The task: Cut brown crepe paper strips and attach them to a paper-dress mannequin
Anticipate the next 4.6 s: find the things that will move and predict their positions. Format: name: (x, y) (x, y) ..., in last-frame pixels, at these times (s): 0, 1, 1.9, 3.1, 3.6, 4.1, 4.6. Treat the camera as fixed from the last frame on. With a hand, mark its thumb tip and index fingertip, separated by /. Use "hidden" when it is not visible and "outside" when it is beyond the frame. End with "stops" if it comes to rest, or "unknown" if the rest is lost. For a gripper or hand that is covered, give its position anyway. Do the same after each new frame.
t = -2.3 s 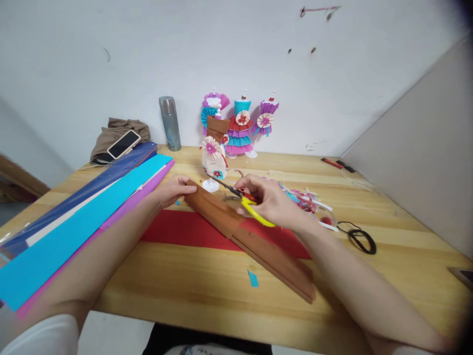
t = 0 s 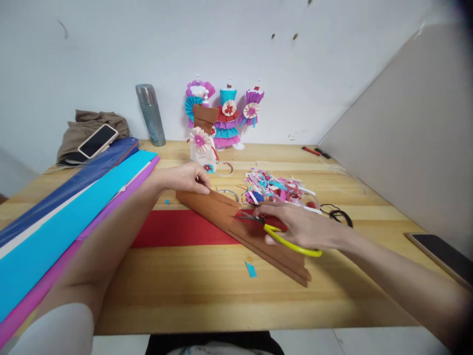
yellow-handled scissors: hidden (262, 218) (257, 217) (255, 213) (251, 211) stops

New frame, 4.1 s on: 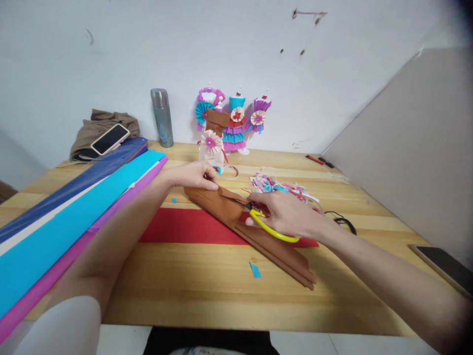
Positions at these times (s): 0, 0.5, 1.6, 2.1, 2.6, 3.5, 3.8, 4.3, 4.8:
yellow-handled scissors: (254, 210) (255, 211) (256, 210) (250, 210) (294, 203) (232, 187) (232, 188) (235, 184) (259, 209)
left hand: (216, 190)/(214, 192) (215, 190)/(214, 192) (215, 191)/(212, 194) (216, 191)/(212, 193) (214, 190)/(212, 193) (200, 187)/(198, 187) (197, 180)/(195, 180) (197, 176)/(195, 177) (200, 177)/(196, 177)
right hand: (244, 218)/(253, 213) (245, 220)/(254, 214) (249, 219)/(250, 211) (239, 219)/(248, 213) (273, 203)/(282, 206) (224, 191)/(222, 183) (225, 192)/(221, 184) (225, 188)/(224, 182) (246, 217)/(255, 213)

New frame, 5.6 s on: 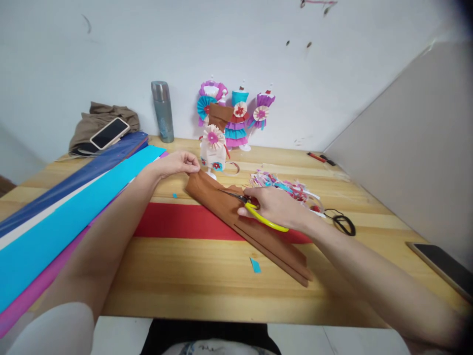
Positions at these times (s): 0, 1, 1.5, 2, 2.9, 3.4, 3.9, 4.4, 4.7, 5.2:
yellow-handled scissors: (249, 204) (249, 200) (260, 203) (263, 207) (244, 198) (245, 197) (245, 199) (251, 198) (258, 200) (252, 200)
right hand: (237, 209)/(250, 209) (235, 207)/(254, 210) (250, 214)/(260, 213) (250, 216)/(256, 212) (230, 204)/(251, 207) (231, 205)/(252, 210) (232, 208)/(254, 210) (238, 206)/(251, 210) (249, 210)/(259, 213) (239, 210)/(262, 209)

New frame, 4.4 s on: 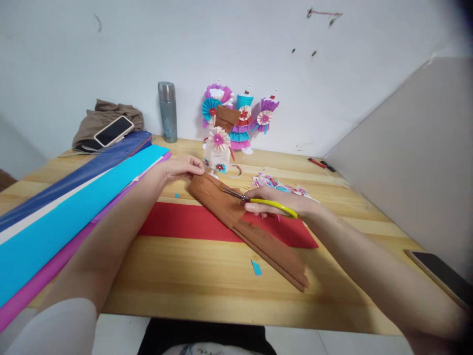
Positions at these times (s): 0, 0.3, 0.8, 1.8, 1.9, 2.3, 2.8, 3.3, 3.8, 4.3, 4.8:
yellow-handled scissors: (254, 200) (261, 202) (255, 202) (241, 192) (240, 192) (241, 193) (239, 191) (240, 191) (241, 191) (241, 193) (241, 196)
right hand: (242, 208)/(254, 212) (252, 212)/(262, 215) (243, 211)/(264, 211) (228, 198)/(250, 207) (228, 198)/(250, 207) (227, 201)/(249, 206) (225, 199)/(246, 205) (226, 198)/(246, 204) (227, 197)/(247, 204) (227, 199)/(248, 205) (228, 206)/(248, 205)

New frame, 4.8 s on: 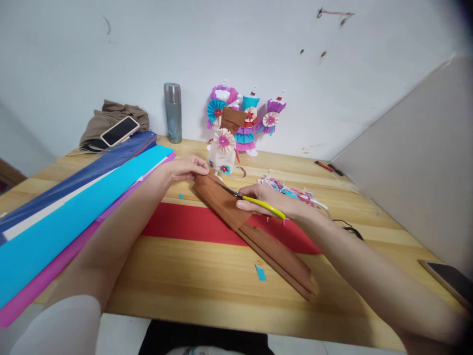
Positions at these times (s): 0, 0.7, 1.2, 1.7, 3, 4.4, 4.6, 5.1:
yellow-handled scissors: (246, 198) (243, 196) (243, 194) (242, 194) (238, 194) stops
right hand: (233, 208)/(253, 207) (230, 204)/(249, 206) (230, 203)/(249, 206) (229, 203)/(249, 205) (226, 202)/(245, 204) stops

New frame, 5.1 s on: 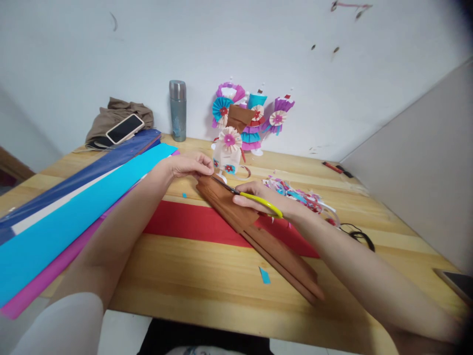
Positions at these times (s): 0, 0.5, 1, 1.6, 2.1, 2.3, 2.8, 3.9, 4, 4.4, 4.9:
left hand: (216, 177)/(210, 175) (216, 178)/(210, 175) (216, 177)/(214, 175) (215, 171)/(211, 175) (210, 184)/(216, 183) stops
right hand: (230, 204)/(249, 205) (229, 203)/(250, 205) (230, 204)/(248, 206) (229, 202)/(250, 206) (230, 202)/(249, 205) (230, 202)/(247, 203) (228, 201)/(248, 202) (220, 197)/(244, 201) (221, 198)/(245, 202) (224, 197)/(245, 202) unknown

